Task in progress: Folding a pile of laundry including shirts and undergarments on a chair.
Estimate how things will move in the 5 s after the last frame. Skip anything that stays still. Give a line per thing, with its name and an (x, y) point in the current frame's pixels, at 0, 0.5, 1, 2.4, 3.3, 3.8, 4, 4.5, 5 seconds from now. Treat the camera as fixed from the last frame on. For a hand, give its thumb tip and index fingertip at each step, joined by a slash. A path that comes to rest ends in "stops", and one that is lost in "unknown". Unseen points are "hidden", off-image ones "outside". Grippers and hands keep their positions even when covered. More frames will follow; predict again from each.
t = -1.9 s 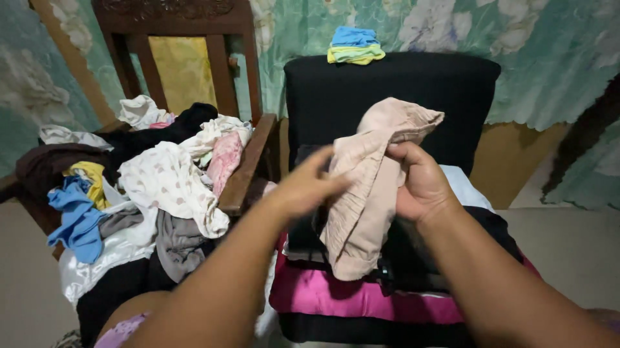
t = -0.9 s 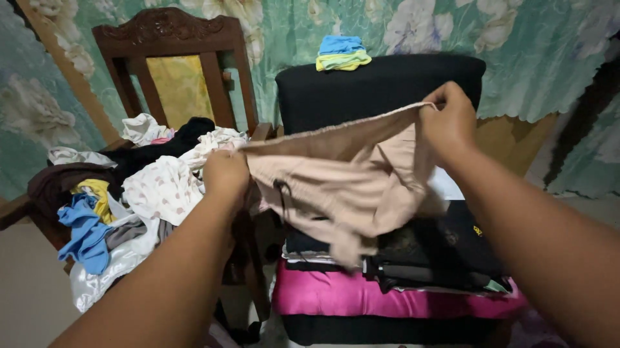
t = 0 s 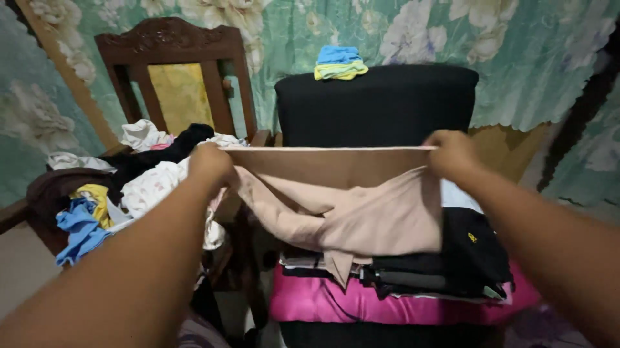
pale pink drawstring shorts: (344, 203) (345, 170) (361, 144) (355, 165) (381, 150) (369, 148) (378, 97) (402, 212) (387, 197)
left hand: (224, 156)/(222, 152) (199, 100)/(205, 96) (214, 86)/(231, 81) (361, 50)/(366, 62) (324, 108)/(319, 108) (327, 60)/(320, 51) (332, 27)/(332, 8) (352, 205)/(350, 198) (333, 158)/(347, 168)
right hand: (435, 152)/(427, 147) (471, 84)/(461, 83) (509, 36)/(502, 31) (383, 38)/(371, 29) (423, 52)/(421, 33) (439, 76)/(434, 38) (458, 49)/outside (469, 190)/(460, 180) (428, 167)/(416, 172)

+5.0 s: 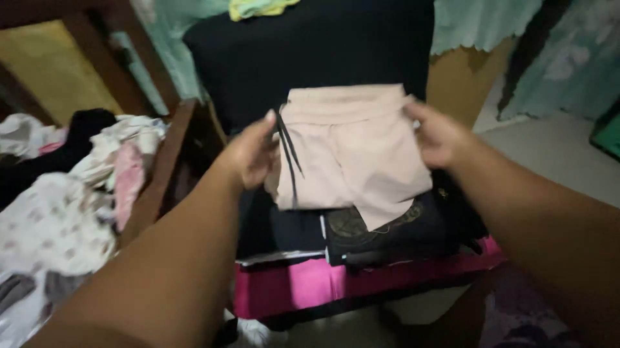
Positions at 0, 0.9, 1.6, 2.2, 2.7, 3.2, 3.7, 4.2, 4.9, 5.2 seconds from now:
pale pink drawstring shorts: (349, 153) (374, 136) (393, 126) (201, 162) stops
white garment with pink spots: (50, 227) (50, 227) (50, 227) (50, 227) (50, 227) (50, 227) (60, 206) (79, 205) (105, 208) (111, 207)
left hand: (273, 115)/(295, 126) (300, 117)/(311, 124) (346, 156)/(348, 158) (346, 179)/(341, 168) (253, 198)/(248, 185) (68, 210)/(6, 209) (84, 216)/(85, 210) (71, 214)/(54, 209) (70, 206)/(63, 186) (80, 202)/(80, 192)
right hand: (394, 109)/(380, 116) (436, 110)/(420, 118) (439, 153)/(446, 153) (444, 156)/(457, 146) (316, 190)/(318, 171) (121, 186)/(116, 170) (76, 213)/(94, 191) (77, 210)/(91, 208) (100, 210)/(96, 186) (98, 215)/(81, 186)

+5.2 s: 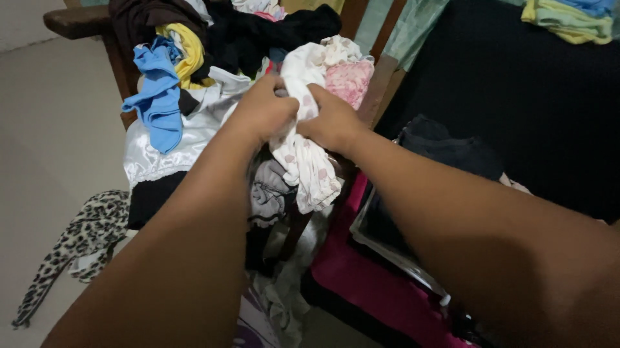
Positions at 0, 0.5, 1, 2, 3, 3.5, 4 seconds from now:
white satin garment with black waistband: (170, 155) (142, 152) (139, 151) (243, 93) outside outside outside
white garment with pink spots: (305, 126) (300, 134) (298, 131) (308, 189) stops
left hand: (291, 104)/(290, 92) (245, 159)/(221, 139) (205, 87)/(200, 82) (345, 128)/(323, 37) outside/(587, 59) outside/(613, 190) outside
right hand: (298, 128)/(300, 90) (303, 113)/(309, 88) (304, 111)/(317, 85) (385, 23)/(371, 25) outside outside outside

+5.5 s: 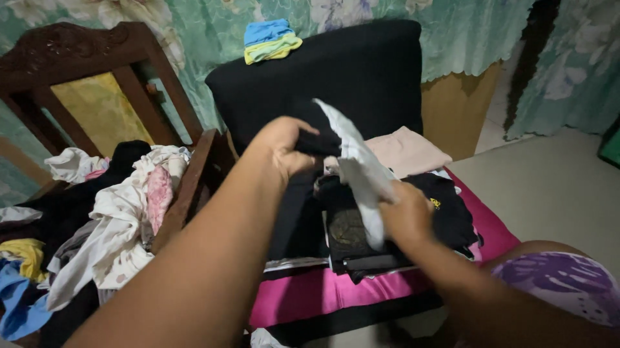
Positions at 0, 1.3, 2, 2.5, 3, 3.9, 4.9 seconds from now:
white satin garment with black waistband: (360, 169) (381, 205) (433, 227) stops
gray garment with dark trim: (68, 249) (68, 249) (55, 245) (44, 260) (21, 236) outside (307, 160)
left hand: (315, 129)/(321, 132) (323, 230)/(299, 201) (101, 242)/(64, 241) (119, 258)/(120, 253) (113, 253)/(101, 250) (57, 130)/(63, 111) (290, 94)/(297, 91)
right hand: (384, 199)/(386, 181) (415, 214)/(415, 196) (192, 200)/(184, 187) (75, 244)/(56, 244) (37, 173)/(37, 180) (70, 185)/(82, 181) (342, 85)/(316, 98)

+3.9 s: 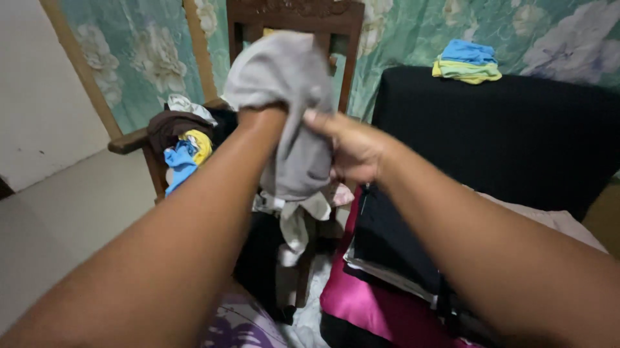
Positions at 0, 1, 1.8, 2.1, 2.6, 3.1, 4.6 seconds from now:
gray garment with dark trim: (291, 116) (562, 210) (579, 224) (579, 233) (612, 245) outside (565, 269)
left hand: (331, 77)/(337, 64) (536, 133)/(536, 132) (507, 124)/(511, 126) (513, 128)/(519, 130) (591, 118)/(598, 111) (540, 178)/(554, 201) (581, 137)/(585, 127)
right hand: (306, 123)/(301, 123) outside/(557, 148) outside outside (604, 205)/(583, 194) outside (567, 198)/(556, 199)

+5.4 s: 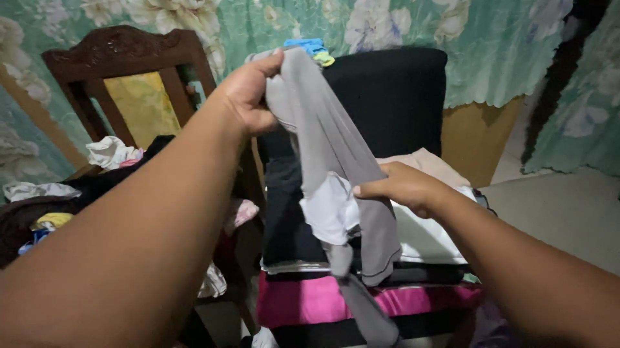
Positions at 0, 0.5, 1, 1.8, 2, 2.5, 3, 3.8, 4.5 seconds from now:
gray garment with dark trim: (334, 174) (291, 157) (264, 16) (317, 140) (321, 98) (352, 154) (367, 171) (363, 201) (339, 211)
left hand: (281, 51)/(305, 63) (211, 42)/(222, 48) outside (254, 78)/(257, 86) (250, 57)/(251, 58) (274, 151)/(277, 145) (279, 159)/(284, 164) (283, 217)/(276, 226) (283, 240)/(281, 249)
right hand: (358, 190)/(353, 184) (317, 143)/(315, 137) outside (389, 127)/(384, 130) (409, 67)/(403, 62) (445, 140)/(443, 139) (460, 137)/(460, 143) (464, 172)/(467, 190) (374, 183)/(380, 179)

